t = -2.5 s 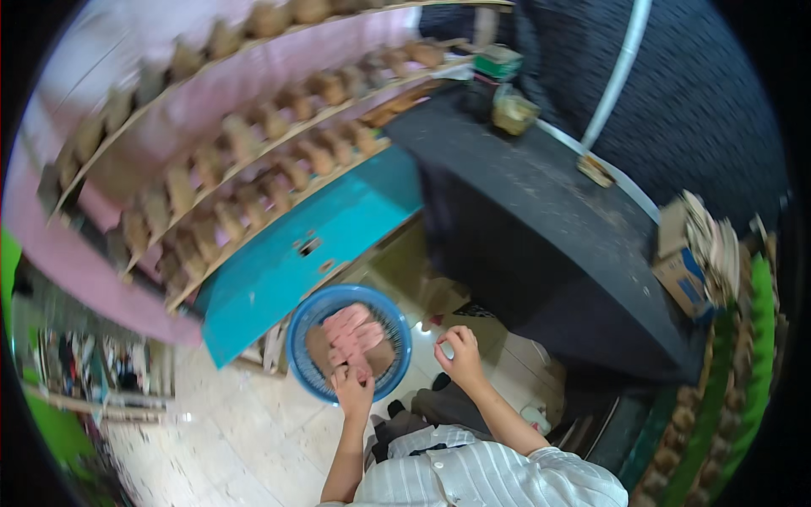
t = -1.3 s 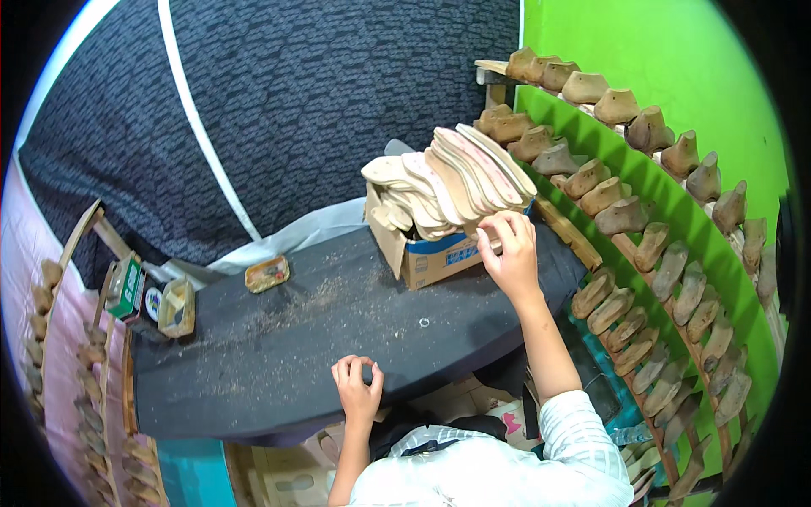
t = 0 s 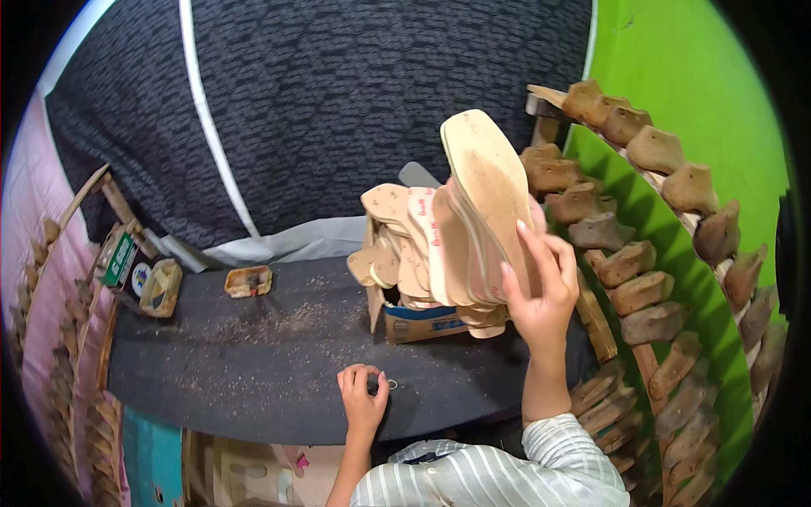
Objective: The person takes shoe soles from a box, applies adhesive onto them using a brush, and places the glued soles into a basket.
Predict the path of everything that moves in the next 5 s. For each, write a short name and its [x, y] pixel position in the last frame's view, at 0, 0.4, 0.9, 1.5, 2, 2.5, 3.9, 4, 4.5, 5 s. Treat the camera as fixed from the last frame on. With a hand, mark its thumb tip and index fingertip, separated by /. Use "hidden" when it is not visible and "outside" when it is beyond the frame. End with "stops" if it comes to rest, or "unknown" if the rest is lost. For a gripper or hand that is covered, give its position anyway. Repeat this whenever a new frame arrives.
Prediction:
tan shoe sole: [495, 196] [279, 318] [190, 341] [192, 347] [187, 343] [190, 348] [180, 343] [179, 340] [173, 335] [171, 348]
red-handled glue brush: [253, 283] [253, 283] [253, 283] [262, 282] [252, 281] [175, 312] [161, 359] [159, 352] [157, 352] [196, 302]
left hand: [381, 377]/[376, 374] [313, 388]/[307, 378] [183, 362]/[211, 339] [179, 354]/[211, 352] [175, 352]/[207, 351] [179, 356]/[211, 359] [158, 361]/[195, 348] [157, 361]/[192, 345] [152, 358]/[184, 340] [157, 359]/[182, 346]
right hand: [507, 267]/[524, 227] [337, 373]/[319, 338] [221, 386]/[207, 358] [269, 300]/[271, 281] [267, 293]/[255, 281] [193, 334]/[179, 319] [184, 382]/[169, 371] [178, 374]/[167, 363] [176, 377]/[167, 367] [218, 314]/[203, 306]

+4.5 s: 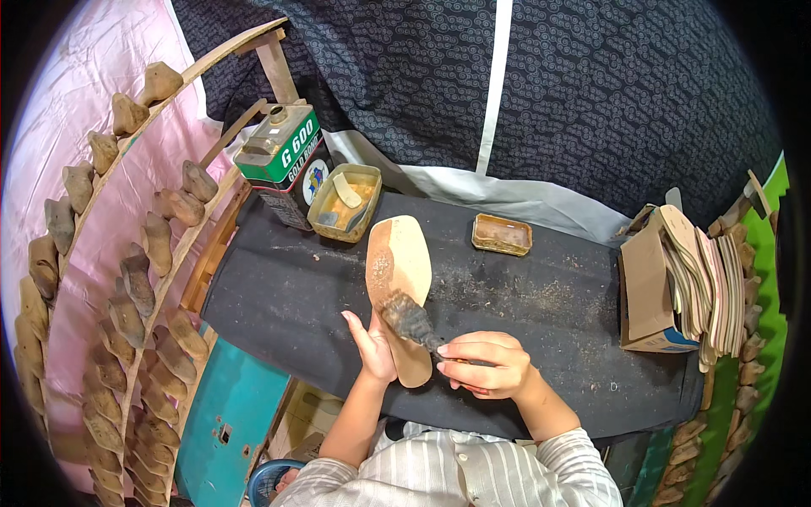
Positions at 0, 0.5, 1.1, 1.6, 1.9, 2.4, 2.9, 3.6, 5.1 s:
tan shoe sole: [399, 292] [387, 310] [400, 317] [403, 315] [397, 318] [401, 318] [401, 318] [385, 314] [368, 314]
red-handled glue brush: [430, 341] [497, 267] [514, 240] [473, 260] [428, 303] [434, 287] [437, 287] [445, 308] [435, 327]
left hand: [335, 313]/[399, 295] [341, 314]/[396, 304] [364, 318]/[416, 319] [366, 317]/[420, 323] [359, 318]/[416, 321] [361, 321]/[419, 325] [360, 321]/[417, 323] [345, 321]/[401, 322] [331, 324]/[388, 318]
right hand: [452, 379]/[445, 366] [516, 289]/[510, 277] [514, 251]/[513, 240] [482, 295]/[481, 281] [441, 338]/[439, 319] [442, 323]/[438, 309] [446, 322]/[445, 314] [462, 332]/[458, 320] [450, 350]/[446, 338]

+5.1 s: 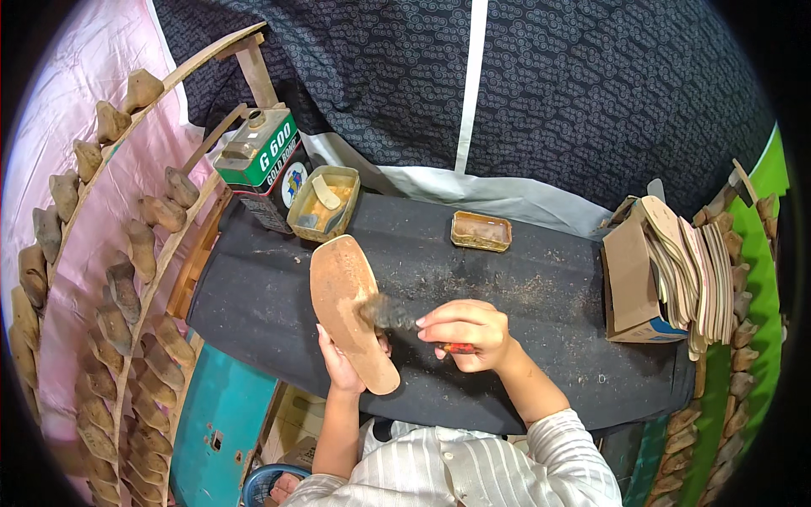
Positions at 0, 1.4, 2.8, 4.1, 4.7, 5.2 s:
tan shoe sole: [348, 314] [355, 315] [364, 313] [359, 301] [354, 300] [345, 298]
red-handled glue brush: [409, 323] [497, 228] [428, 299] [400, 330] [402, 355] [400, 359]
left hand: [312, 325]/[368, 318] [319, 324]/[374, 321] [325, 320]/[384, 321] [324, 312]/[364, 293] [322, 308]/[374, 304] [315, 304]/[366, 298]
right hand: [429, 348]/[424, 335] [509, 231]/[506, 220] [445, 325]/[438, 314] [417, 367]/[411, 354] [428, 383]/[415, 373] [433, 383]/[413, 378]

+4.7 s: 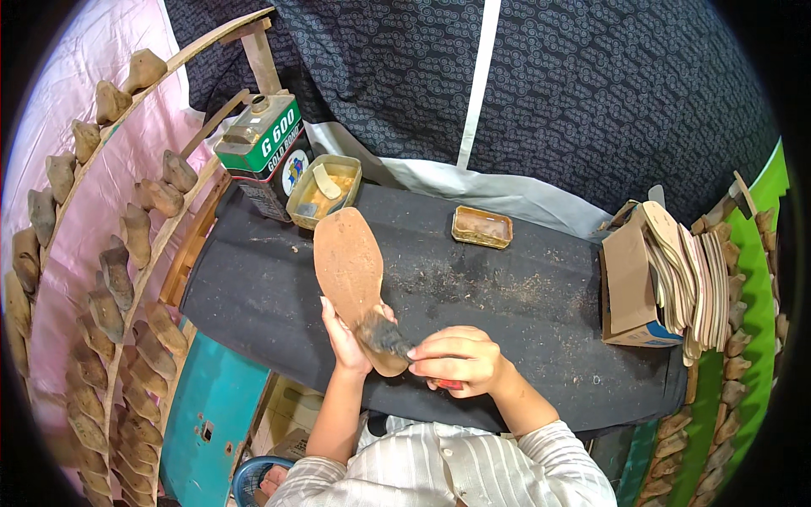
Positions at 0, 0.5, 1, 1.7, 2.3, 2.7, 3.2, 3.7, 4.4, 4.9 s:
tan shoe sole: [352, 292] [344, 289] [335, 293] [346, 286] [349, 276] [343, 262] [338, 259] [326, 260] [316, 264] [312, 265]
red-handled glue brush: [402, 349] [399, 353] [480, 256] [497, 230] [466, 267] [403, 341] [397, 338] [414, 358] [412, 363] [415, 369]
left hand: [319, 298]/[372, 296] [313, 295]/[365, 290] [304, 299]/[350, 290] [316, 301]/[337, 280] [316, 291]/[360, 273] [311, 280]/[364, 265] [307, 281]/[361, 267] [298, 281]/[344, 260] [290, 283]/[331, 260] [285, 284]/[324, 259]
right hand: [427, 378]/[415, 367] [432, 378]/[413, 373] [508, 277]/[491, 258] [510, 240]/[502, 223] [487, 288]/[488, 272] [430, 371]/[419, 357] [423, 370]/[412, 355] [441, 380]/[427, 370] [440, 387]/[429, 376] [451, 393]/[433, 382]

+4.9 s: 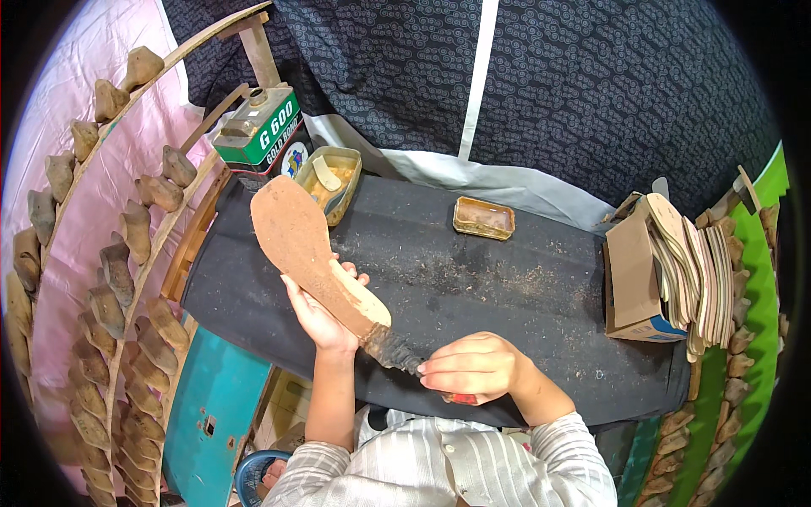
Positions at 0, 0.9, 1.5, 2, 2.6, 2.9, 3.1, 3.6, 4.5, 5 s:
tan shoe sole: [309, 257] [333, 263] [327, 263] [311, 256] [308, 260] [328, 261] [339, 264] [328, 261] stops
red-handled glue brush: [413, 363] [505, 216] [501, 214] [401, 347] [419, 352] [426, 333] [413, 316] [429, 347] [412, 311] [411, 311]
left hand: [283, 277]/[322, 252] [299, 281]/[345, 262] [298, 280]/[343, 260] [282, 274]/[326, 249] [279, 279]/[321, 252] [297, 278]/[341, 255] [302, 280]/[343, 254] [300, 277]/[350, 261] [294, 281]/[336, 258] [297, 278]/[327, 253]
right hand: [450, 387]/[432, 375] [520, 220]/[517, 209] [520, 236]/[514, 216] [432, 380]/[417, 360] [447, 371]/[433, 359] [447, 354]/[438, 339] [434, 350]/[429, 333] [453, 362]/[438, 349] [437, 337]/[427, 322] [429, 339]/[424, 321]

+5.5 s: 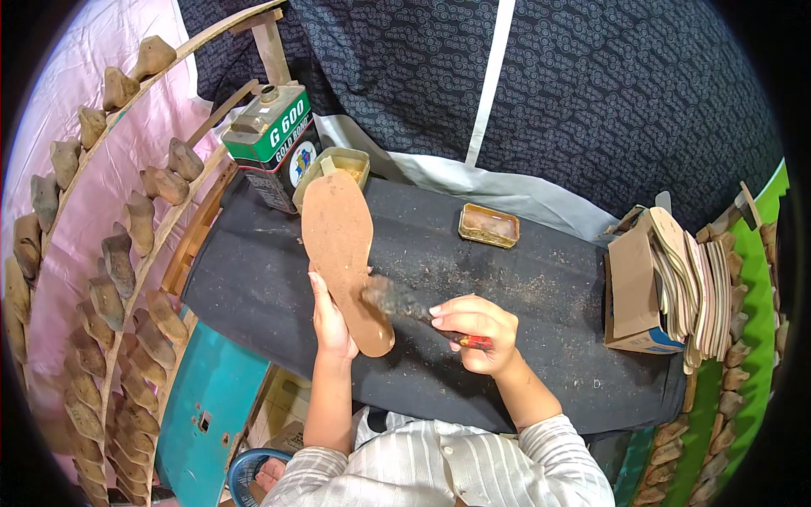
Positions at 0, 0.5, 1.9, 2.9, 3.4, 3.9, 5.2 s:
tan shoe sole: [342, 264] [324, 268] [327, 262] [342, 267] [365, 274] [365, 277] [374, 284]
red-handled glue brush: [423, 314] [422, 347] [443, 356] [448, 328] [440, 324] [453, 300] [502, 235]
left hand: [303, 275]/[336, 254] [294, 277]/[337, 259] [296, 273]/[338, 255] [304, 283]/[349, 264] [326, 283]/[357, 265] [330, 283]/[358, 267] [337, 289]/[372, 275]
right hand: [442, 339]/[435, 322] [439, 369]/[432, 354] [457, 378]/[451, 362] [463, 355]/[464, 341] [459, 342]/[455, 326] [485, 323]/[472, 305] [507, 247]/[515, 238]

